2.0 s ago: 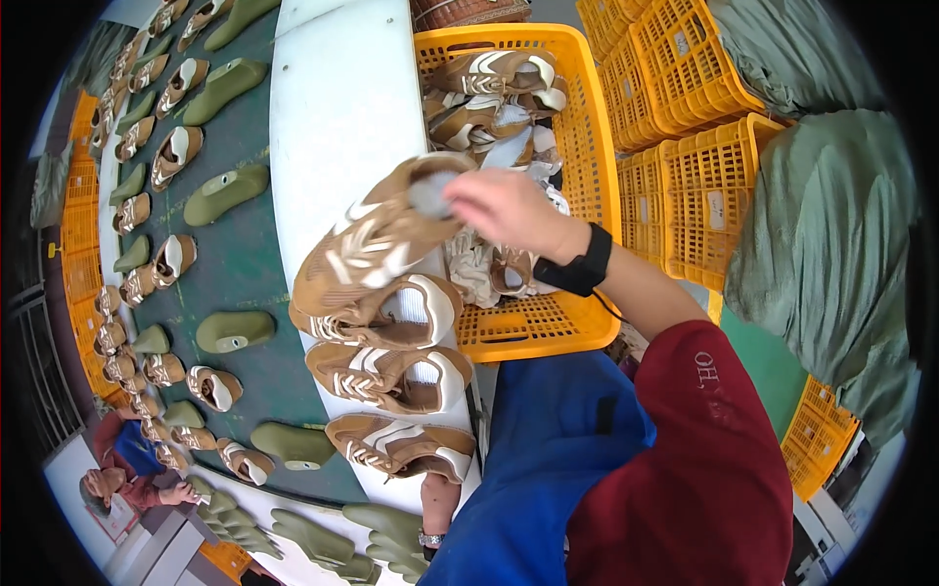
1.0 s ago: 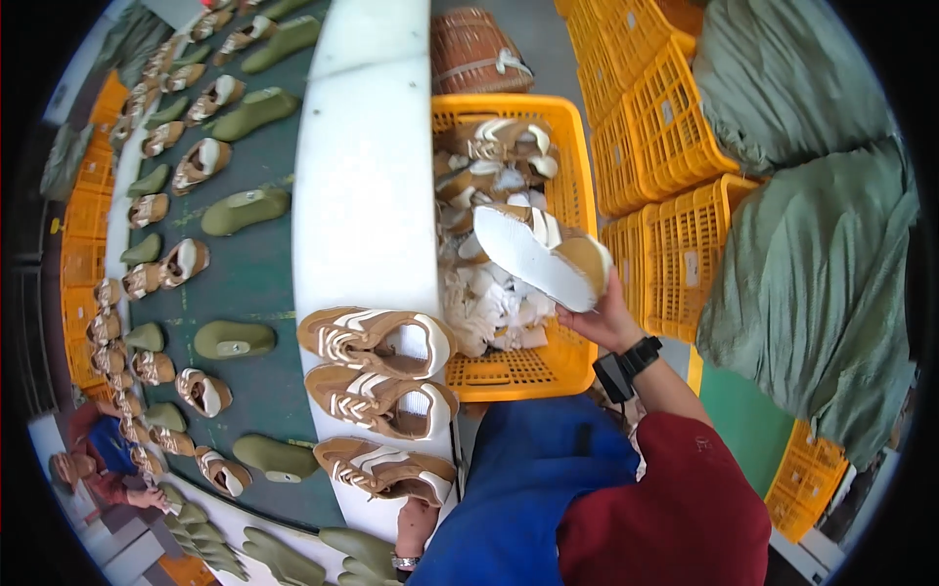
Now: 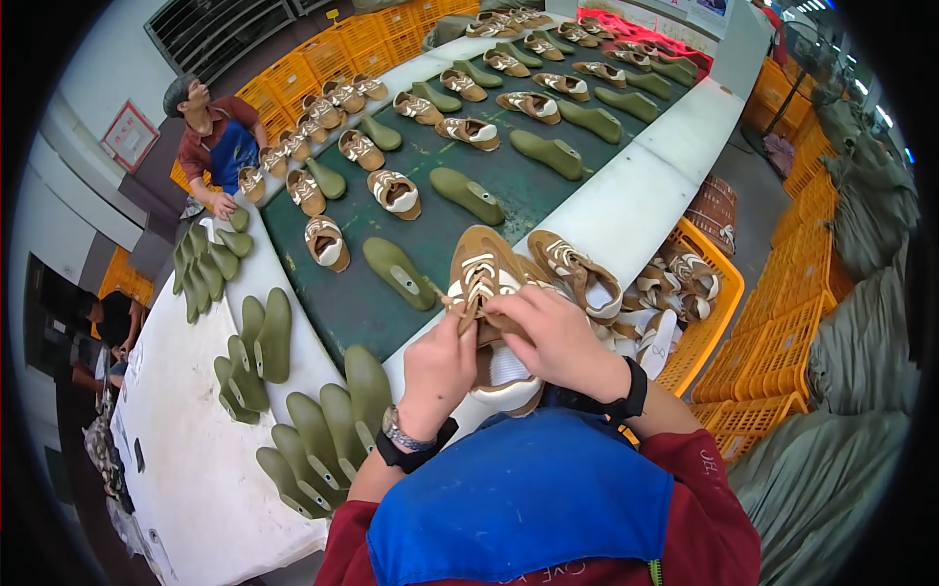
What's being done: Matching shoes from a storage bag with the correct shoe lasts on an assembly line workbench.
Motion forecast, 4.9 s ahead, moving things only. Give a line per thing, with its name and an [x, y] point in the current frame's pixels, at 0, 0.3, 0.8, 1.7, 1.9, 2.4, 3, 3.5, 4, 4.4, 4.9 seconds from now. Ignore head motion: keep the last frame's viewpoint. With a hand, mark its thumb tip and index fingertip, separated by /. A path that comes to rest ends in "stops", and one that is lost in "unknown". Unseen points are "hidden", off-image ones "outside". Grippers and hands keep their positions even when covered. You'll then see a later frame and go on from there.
brown and white sneaker: [491, 315] [485, 321] [486, 333] [436, 365] [454, 352] [467, 360] stops
brown and white sneaker: [667, 277] [667, 277] [667, 277] [667, 277] [667, 277] [662, 288] [654, 262] [465, 322] [417, 343] [380, 351] [575, 245]
left hand: [469, 327]/[464, 305] [463, 339]/[440, 301] [451, 344]/[421, 293] [426, 397]/[424, 376] [430, 403]/[426, 374] [425, 413]/[407, 378] [532, 339]/[507, 274] [464, 339]/[415, 294] [447, 427]/[413, 382] [326, 399]/[358, 376] [564, 345]/[569, 304]
right hand: [510, 335]/[498, 309] [513, 337]/[487, 317] [511, 359]/[494, 365] [649, 270]/[647, 264] [676, 301]/[673, 299] [644, 283]/[642, 286] [631, 337]/[632, 327] [530, 352]/[528, 314] [442, 369]/[447, 333] [514, 319]/[505, 310] [606, 283]/[614, 263]

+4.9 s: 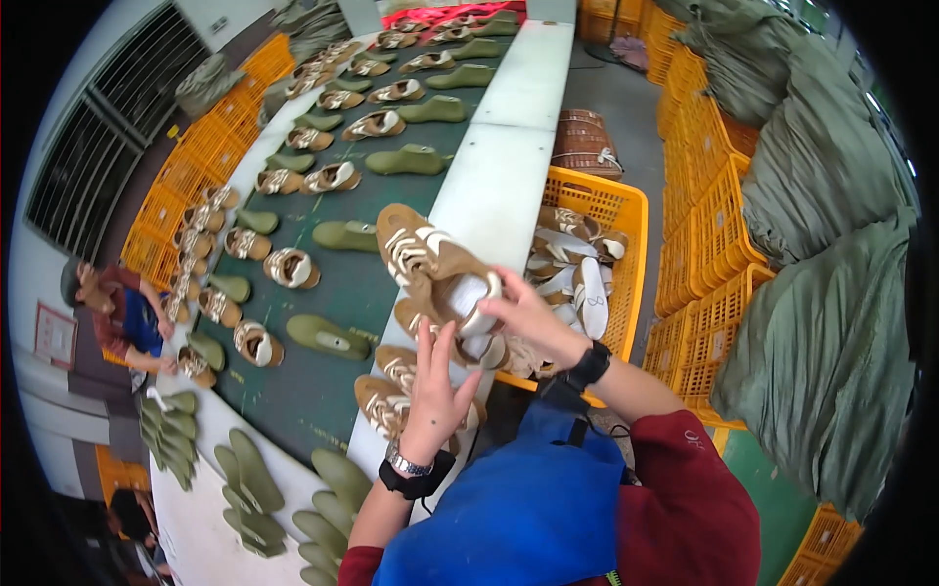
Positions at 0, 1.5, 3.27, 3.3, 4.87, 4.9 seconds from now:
brown and white sneaker: [437, 272] [479, 188] stops
brown and white sneaker: [569, 223] [608, 278] [391, 405] [387, 405] [290, 562] [290, 563]
left hand: [474, 374]/[457, 335] [457, 376]/[446, 333] [355, 429]/[344, 414] [354, 430]/[343, 414] [316, 573]/[302, 560] [316, 574]/[302, 562]
right hand: [482, 296]/[487, 266] [639, 243]/[626, 248] [411, 421]/[391, 430] [410, 422]/[393, 431] [373, 530]/[360, 516] [383, 530]/[373, 516]

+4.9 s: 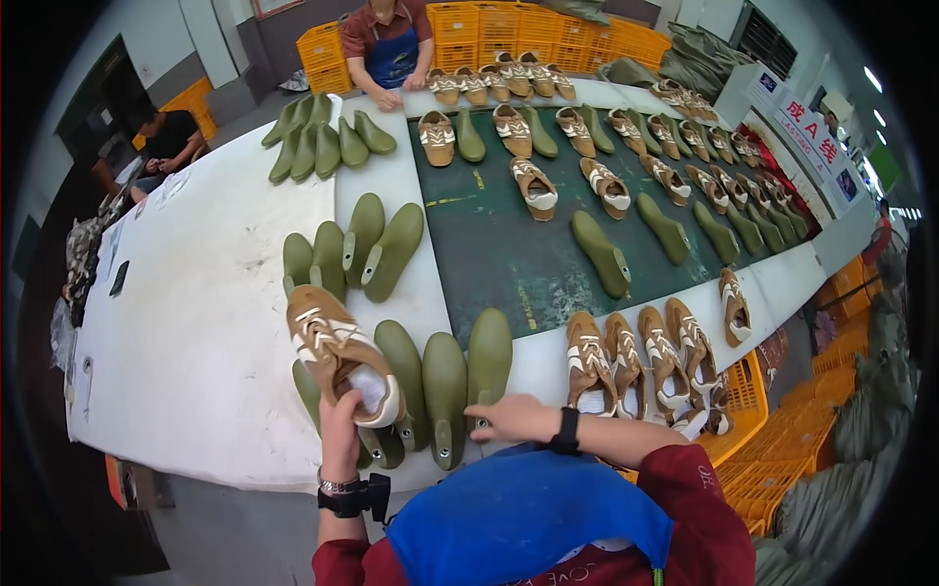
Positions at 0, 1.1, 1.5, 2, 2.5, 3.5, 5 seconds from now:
brown and white sneaker: [343, 356] [460, 227] [465, 208] stops
green shoe last: [487, 366] [510, 275] [515, 275] stops
group of four green shoe lasts: [401, 393] [401, 393] [401, 393] [375, 394] [385, 390] [394, 368] [394, 368]
left hand: [358, 394]/[352, 367] [463, 233]/[459, 228] [451, 228]/[435, 226] [335, 412]/[312, 382] [355, 429]/[319, 402] [594, 409]/[607, 370] [614, 401]/[636, 359]
right hand: [476, 427]/[474, 406] [526, 323]/[521, 323] [527, 322]/[525, 324] [490, 368]/[474, 348] [435, 436]/[429, 380] [678, 424]/[666, 428] [761, 413]/[746, 401]

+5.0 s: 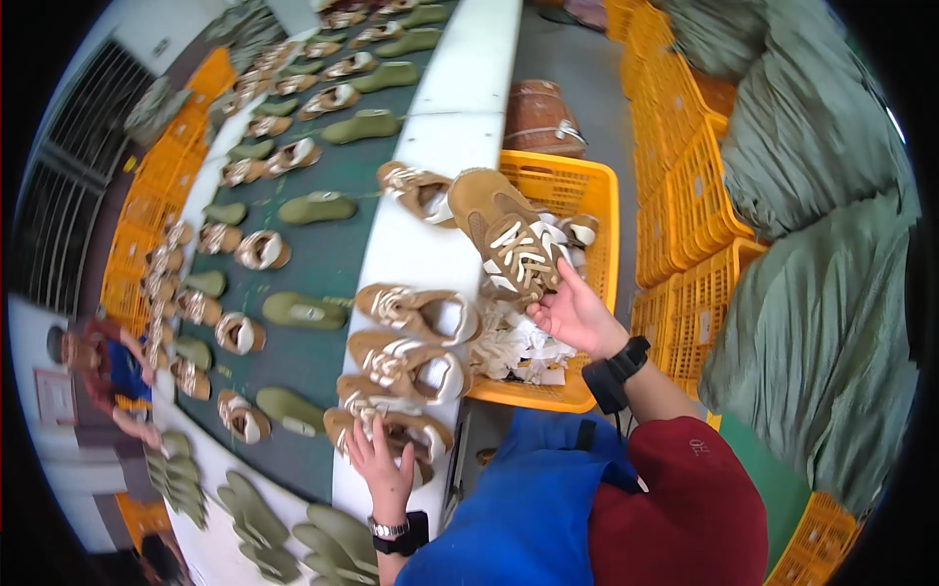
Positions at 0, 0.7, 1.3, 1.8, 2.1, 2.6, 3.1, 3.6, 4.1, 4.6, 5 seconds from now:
brown and white sneaker: [506, 237] [311, 484] [358, 493] stops
white-soled brown sneaker: hidden hidden [533, 227] [534, 230] [544, 258] [536, 247] [536, 247] [536, 247] hidden hidden hidden
brown and white sneaker: hidden hidden [517, 253] [517, 253] [517, 253] [521, 246] [523, 312] [385, 526] [337, 561] [310, 543] [308, 532]
left hand: [411, 451]/[374, 419] [369, 535]/[338, 510] [392, 525]/[397, 520] [390, 483]/[389, 483] [392, 517]/[391, 514] [433, 538]/[431, 537] [456, 539]/[455, 533] [402, 552]/[358, 517] [343, 581]/[319, 575] [320, 565]/[295, 569] [322, 557]/[307, 550]
right hand: [559, 261]/[525, 278] [369, 473]/[365, 502] [538, 277]/[533, 277] [552, 236]/[554, 241] [571, 248]/[571, 247] [499, 267]/[502, 254] [536, 320]/[535, 324] outside/[434, 578] [361, 579]/[334, 577] [341, 554]/[318, 560] [335, 547]/[316, 554]

